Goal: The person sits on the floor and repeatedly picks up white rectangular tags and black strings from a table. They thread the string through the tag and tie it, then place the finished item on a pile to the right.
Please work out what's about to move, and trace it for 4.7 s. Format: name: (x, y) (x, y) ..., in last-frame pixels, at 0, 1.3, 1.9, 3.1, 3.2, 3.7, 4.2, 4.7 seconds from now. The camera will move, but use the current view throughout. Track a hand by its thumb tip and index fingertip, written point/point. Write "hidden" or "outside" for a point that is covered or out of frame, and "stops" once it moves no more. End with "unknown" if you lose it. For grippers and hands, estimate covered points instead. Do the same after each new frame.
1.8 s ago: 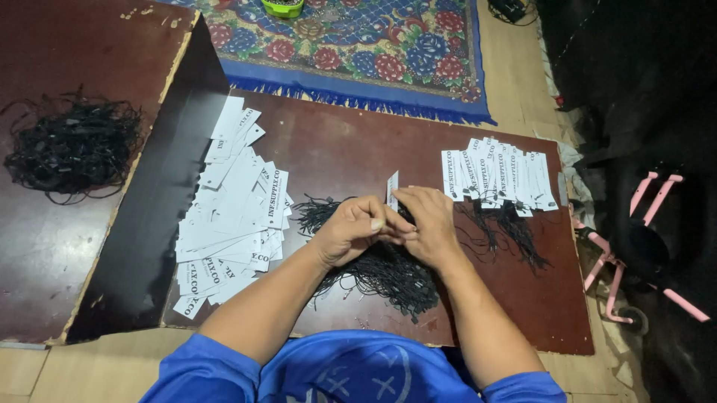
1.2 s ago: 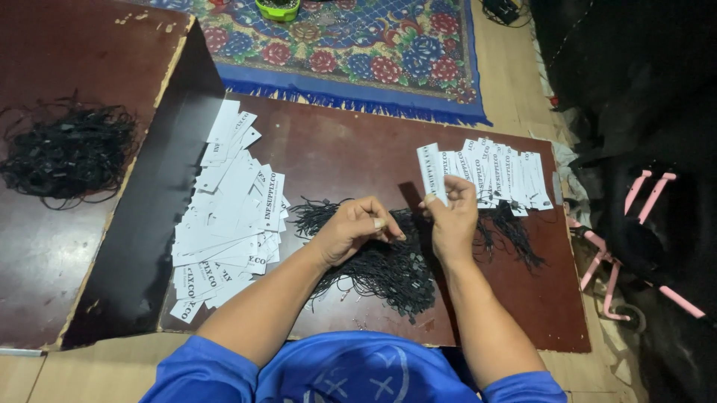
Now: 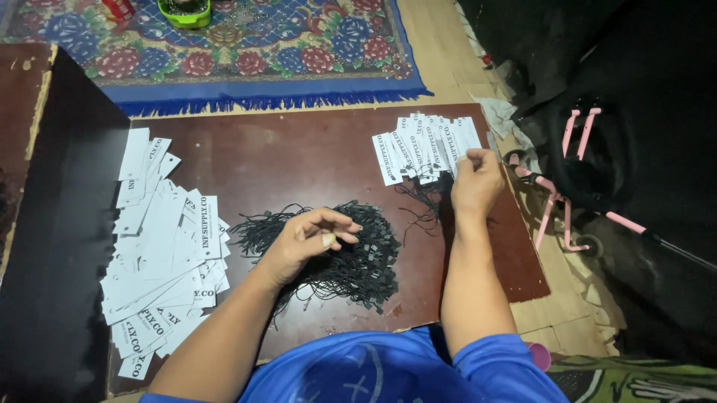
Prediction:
black loop string: hidden hidden (337, 204) (335, 196) (332, 193) (317, 190) (317, 188) (323, 195)
left hand: (335, 238)/(350, 221) (312, 207)/(313, 198) (329, 218)/(331, 193) (317, 206)/(314, 206) (308, 197)/(307, 201) (274, 185)/(266, 189) (269, 185)/(259, 195) (303, 200)/(306, 206)
right hand: (465, 162)/(468, 155) (354, 200)/(359, 198) (348, 202)/(344, 201) (354, 193)/(351, 192) (359, 192)/(358, 190) (363, 190)/(362, 188) (367, 188)/(365, 186) (342, 201)/(339, 194)

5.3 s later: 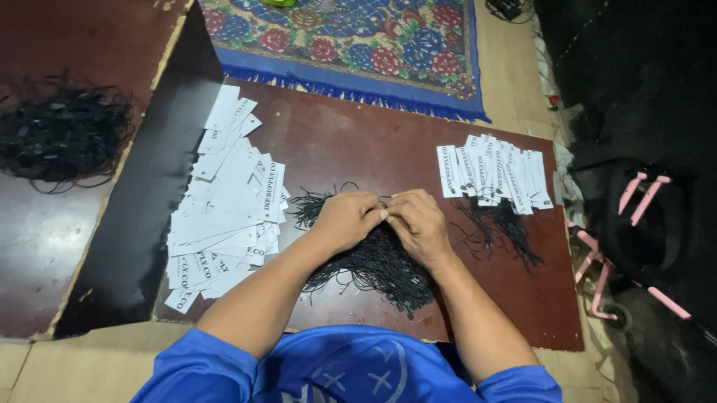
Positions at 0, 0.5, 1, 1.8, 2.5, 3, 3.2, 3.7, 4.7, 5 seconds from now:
white printed tag: hidden hidden hidden (331, 190) (375, 227) (372, 234) (372, 236) (374, 240) (407, 183) (417, 178)
left hand: (382, 209)/(379, 216) (271, 160)/(251, 153) (255, 160)/(244, 154) (332, 166)/(344, 163) (388, 203)/(391, 200) (383, 207)/(387, 209) (385, 206)/(389, 209) (384, 205)/(384, 212) (359, 186)/(359, 178) (346, 183)/(336, 186)
right hand: (386, 214)/(388, 214) (399, 204)/(399, 206) (401, 205)/(401, 206) (399, 205)/(399, 207) (395, 205)/(395, 207) (391, 212)/(395, 216) (390, 214)/(394, 217) (389, 217)/(386, 213) (413, 199)/(414, 200) (416, 197)/(417, 198)

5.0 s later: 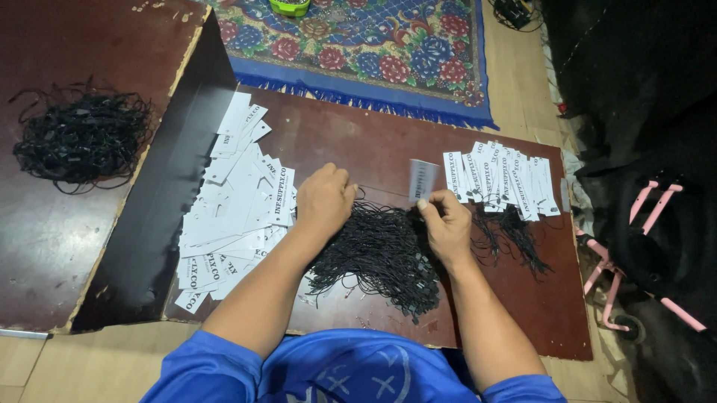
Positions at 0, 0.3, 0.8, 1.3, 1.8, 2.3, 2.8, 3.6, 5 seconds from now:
white printed tag: (422, 182) (441, 174) (478, 162) (544, 173) (544, 183) stops
left hand: (352, 188)/(343, 191) (359, 192)/(349, 197) (406, 253)/(410, 250) (393, 223)/(401, 218) (351, 181)/(356, 175) (352, 180)/(356, 174) (350, 178)/(354, 172) (372, 198)/(373, 193) (344, 173)/(338, 177)
right hand: (422, 202)/(422, 203) (430, 198)/(431, 201) (470, 194)/(479, 185) (545, 201)/(549, 192) (542, 202)/(545, 193) (523, 195)/(527, 188) (426, 210)/(426, 207) (412, 209)/(417, 209) (423, 205)/(419, 198)

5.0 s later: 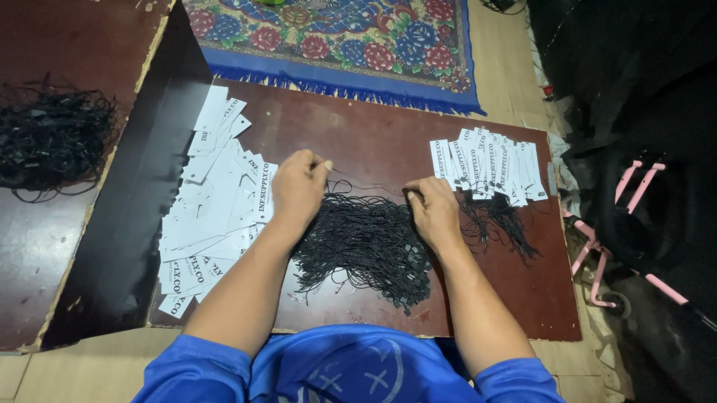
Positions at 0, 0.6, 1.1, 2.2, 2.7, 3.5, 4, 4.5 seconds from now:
black loop string: (367, 184) (381, 197) stops
left hand: (328, 166)/(323, 170) (379, 203)/(375, 203) (385, 207)/(380, 207) (380, 209)/(380, 208) (380, 206)/(378, 207) (378, 205)/(376, 211) (380, 206)/(375, 215) (319, 159)/(316, 161)
right hand: (411, 194)/(407, 188) (389, 205)/(388, 208) (389, 206)/(387, 210) (389, 203)/(387, 207) (390, 202)/(388, 205) (382, 210)/(382, 210) (383, 209)/(384, 213) (397, 197)/(398, 197)

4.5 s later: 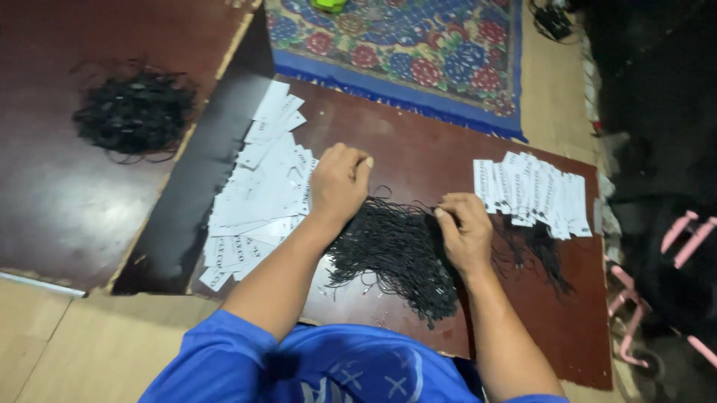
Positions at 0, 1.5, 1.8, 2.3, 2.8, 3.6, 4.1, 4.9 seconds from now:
white printed tag: hidden (375, 193) (383, 191) (408, 212) (413, 223) (398, 235) (407, 207) (437, 176)
black loop string: (423, 206) (426, 203) (420, 202) hidden hidden hidden hidden (402, 191)
left hand: (368, 161)/(365, 162) (381, 172)/(393, 176) (385, 167)/(403, 182) (405, 200)/(410, 188) (415, 213)/(423, 198) (408, 207)/(408, 212) (396, 200)/(397, 206) (364, 166)/(362, 171)
right hand: (439, 208)/(439, 209) (440, 206)/(439, 208) (431, 202)/(430, 205) (425, 199)/(423, 204) (426, 203)/(426, 207) (413, 214)/(416, 217) (421, 213)/(422, 213) (444, 201)/(446, 201)

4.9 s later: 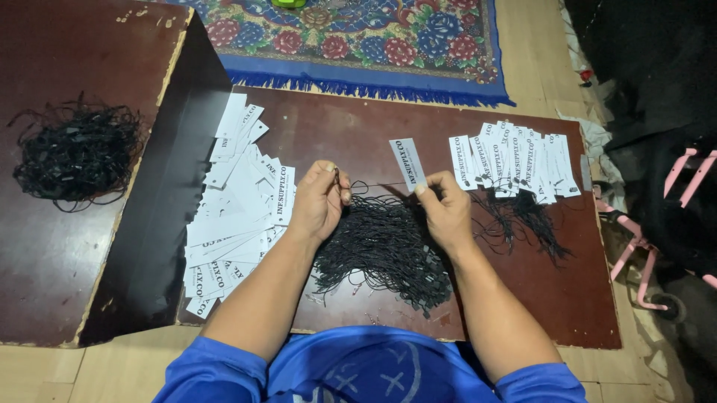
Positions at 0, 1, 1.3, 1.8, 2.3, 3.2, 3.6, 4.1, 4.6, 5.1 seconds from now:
white printed tag: (408, 165) (480, 138) (508, 135) (527, 144) (522, 155) stops
left hand: (334, 167)/(332, 172) (387, 215)/(387, 204) (407, 254)/(421, 234) (397, 243)/(411, 220) (362, 187)/(367, 178) (362, 191)/(366, 184) (364, 197)/(367, 187) stops
right hand: (420, 188)/(423, 188) (478, 171)/(480, 165) (504, 170)/(506, 163) (536, 175)/(538, 165) (508, 170)/(507, 160) (416, 204)/(410, 198) (416, 205)/(408, 201) (434, 192)/(423, 183) (424, 200)/(414, 196) (425, 198)/(417, 191)

